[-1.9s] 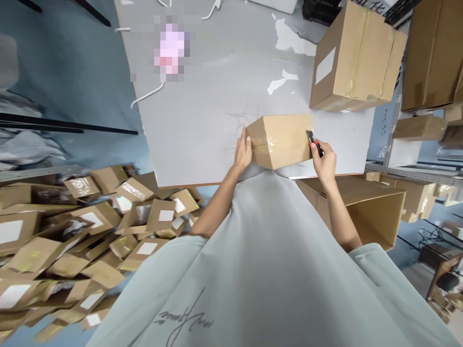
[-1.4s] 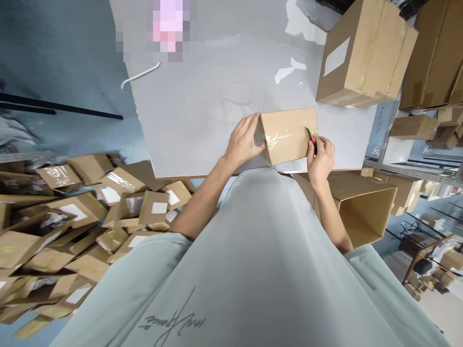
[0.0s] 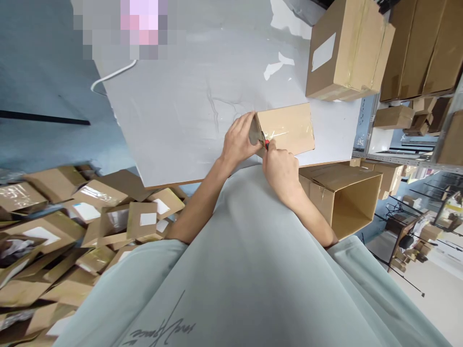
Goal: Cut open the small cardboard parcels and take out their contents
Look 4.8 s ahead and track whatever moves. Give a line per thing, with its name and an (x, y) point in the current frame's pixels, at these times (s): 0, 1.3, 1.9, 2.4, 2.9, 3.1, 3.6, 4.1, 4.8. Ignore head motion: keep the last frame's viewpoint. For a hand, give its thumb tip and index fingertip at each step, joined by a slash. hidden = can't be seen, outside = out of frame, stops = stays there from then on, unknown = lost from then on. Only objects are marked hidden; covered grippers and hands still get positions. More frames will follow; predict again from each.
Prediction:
red and black utility knife: (266, 144) (267, 148) (272, 156) (266, 157) (275, 164) (274, 163) (270, 163) (318, 145) (310, 133)
left hand: (267, 141)/(258, 112) (264, 143)/(257, 115) (270, 126)/(268, 119) (270, 125)/(267, 119) (270, 125)/(266, 119) (270, 126)/(266, 119) (270, 124)/(265, 118) (310, 134)/(310, 123) (306, 135)/(304, 126)
right hand: (270, 153)/(273, 142) (272, 155)/(270, 156) (277, 161)/(274, 161) (277, 166)/(270, 157) (277, 167)/(274, 157) (277, 167)/(275, 158) (278, 172)/(273, 160) (320, 147)/(314, 139) (314, 136)/(308, 129)

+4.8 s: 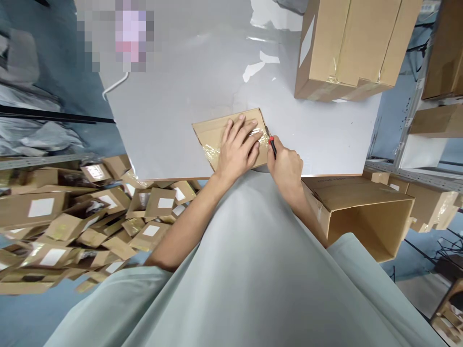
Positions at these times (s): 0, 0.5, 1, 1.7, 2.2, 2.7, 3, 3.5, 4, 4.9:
small taped cardboard parcel: (231, 141) (230, 141) (235, 144) (225, 148) (219, 154) (254, 142) (234, 143) (234, 142) (238, 140) (241, 144)
red and black utility knife: (272, 143) (270, 143) (275, 161) (285, 149) (266, 153) (286, 144) (235, 148) (219, 148) (218, 145) (301, 147)
left hand: (263, 146)/(264, 134) (262, 145)/(265, 135) (260, 146)/(265, 136) (195, 147)/(175, 127) (163, 143)/(170, 137) (216, 136)/(222, 131) (203, 149)/(201, 131) (212, 155)/(213, 139) (211, 153)/(213, 138) (216, 135)/(206, 138)
right hand: (272, 148)/(274, 138) (275, 151)/(273, 152) (278, 167)/(275, 166) (282, 136)/(280, 147) (260, 142)/(262, 150) (280, 146)/(282, 151) (229, 150)/(235, 143) (217, 151)/(224, 147) (210, 144)/(217, 146) (291, 145)/(286, 148)

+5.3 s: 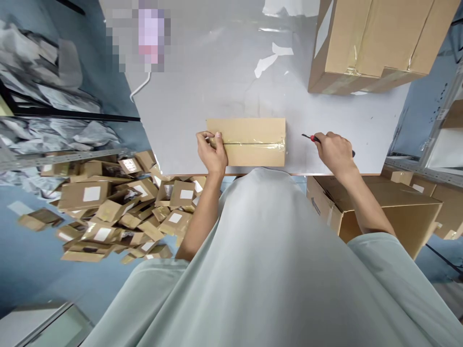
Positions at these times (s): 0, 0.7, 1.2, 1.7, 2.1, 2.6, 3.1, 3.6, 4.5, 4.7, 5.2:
small taped cardboard parcel: (248, 142) (251, 144) (257, 138) (256, 137) (247, 138) (247, 138) (250, 139) (251, 141) (254, 138) (252, 141) (251, 137)
red and black utility knife: (324, 143) (288, 150) (281, 139) (281, 139) (245, 155) (220, 153) (220, 154) (221, 165) (287, 140) stops
right hand: (315, 142)/(315, 141) (283, 145)/(283, 149) (279, 144)/(285, 132) (278, 145)/(284, 132) (235, 160)/(249, 146) (214, 161)/(226, 144) (214, 158)/(225, 154) (219, 172)/(226, 167) (281, 145)/(289, 134) (280, 145)/(286, 136) (281, 146)/(284, 140)

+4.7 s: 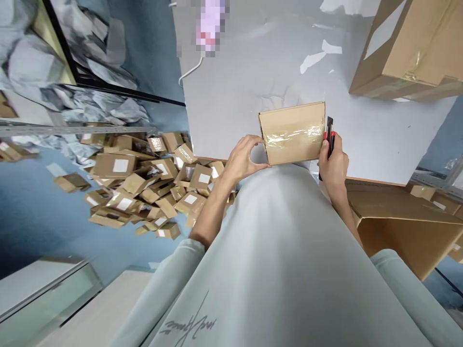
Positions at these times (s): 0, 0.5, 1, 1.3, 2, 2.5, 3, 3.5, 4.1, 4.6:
small taped cardboard parcel: (292, 134) (291, 130) (290, 125) (289, 124) (286, 123) (287, 123) (288, 125) (291, 126) (296, 128) (297, 129)
red and black utility knife: (329, 138) (328, 138) (337, 147) (332, 139) (327, 139) (326, 135) (323, 143) (332, 153) (349, 147) (352, 158)
left hand: (272, 166)/(265, 143) (272, 160)/(257, 157) (327, 129)/(326, 117) (330, 129)/(328, 116) (327, 131)/(328, 118) (326, 128)/(330, 120) (323, 127)/(329, 120) (322, 125)/(327, 121) (239, 122)/(239, 119) (249, 130)/(255, 136)
right hand: (326, 141)/(328, 133) (325, 142)/(324, 137) (335, 146)/(330, 138) (331, 142)/(326, 135) (323, 140)/(330, 131) (321, 138)/(332, 130) (322, 146)/(329, 140) (330, 157)/(337, 148) (345, 149)/(354, 142) (307, 128)/(327, 110)

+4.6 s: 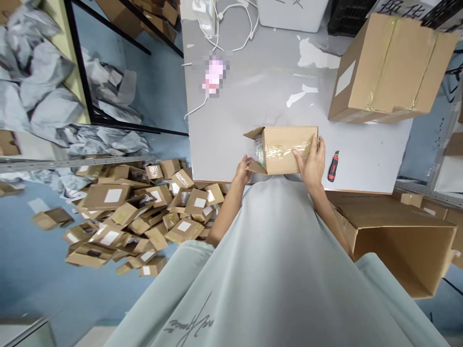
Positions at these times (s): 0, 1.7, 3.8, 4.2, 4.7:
small taped cardboard parcel: (288, 150) (302, 157) (303, 154) (295, 151) (297, 149)
clear plastic bubble wrap: (259, 149) (272, 157) (296, 151) (281, 154) (288, 144)
green and pink product box: hidden (278, 167) (307, 163) (297, 157) (301, 150)
left hand: (246, 154)/(252, 158) (263, 153)/(264, 156) (281, 155)/(278, 137) (253, 148)/(247, 139) (285, 171)/(289, 167)
right hand: (295, 149)/(310, 134) (338, 155)/(334, 158) (333, 158)/(330, 156) (320, 155)/(321, 151) (316, 146)/(315, 130)

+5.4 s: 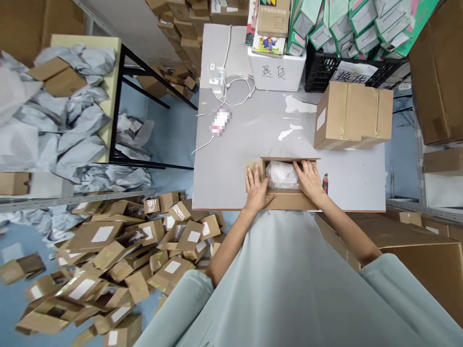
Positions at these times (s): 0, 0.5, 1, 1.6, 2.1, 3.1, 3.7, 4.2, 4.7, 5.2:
small taped cardboard parcel: (286, 183) (290, 180) (271, 181) (272, 178) (268, 178) (268, 178) (269, 177) (269, 180) (269, 185) (264, 179)
clear plastic bubble wrap: (282, 174) (287, 181) (270, 182) (278, 182) (268, 183) (272, 140) stops
left hand: (274, 196)/(271, 179) (267, 186)/(269, 168) (250, 182)/(249, 173) (272, 185)/(280, 175) (258, 184)/(267, 178) (266, 153)/(268, 140) (260, 188)/(264, 188) (262, 191)/(265, 169) (262, 190)/(266, 170) (241, 180)/(246, 169)
right hand: (299, 180)/(293, 160) (312, 184)/(322, 166) (296, 182)/(306, 168) (283, 187)/(279, 168) (274, 190)/(266, 174) (276, 153)/(271, 138) (294, 186)/(285, 180) (278, 185)/(272, 178) (277, 188)/(274, 177) (282, 189)/(281, 174)

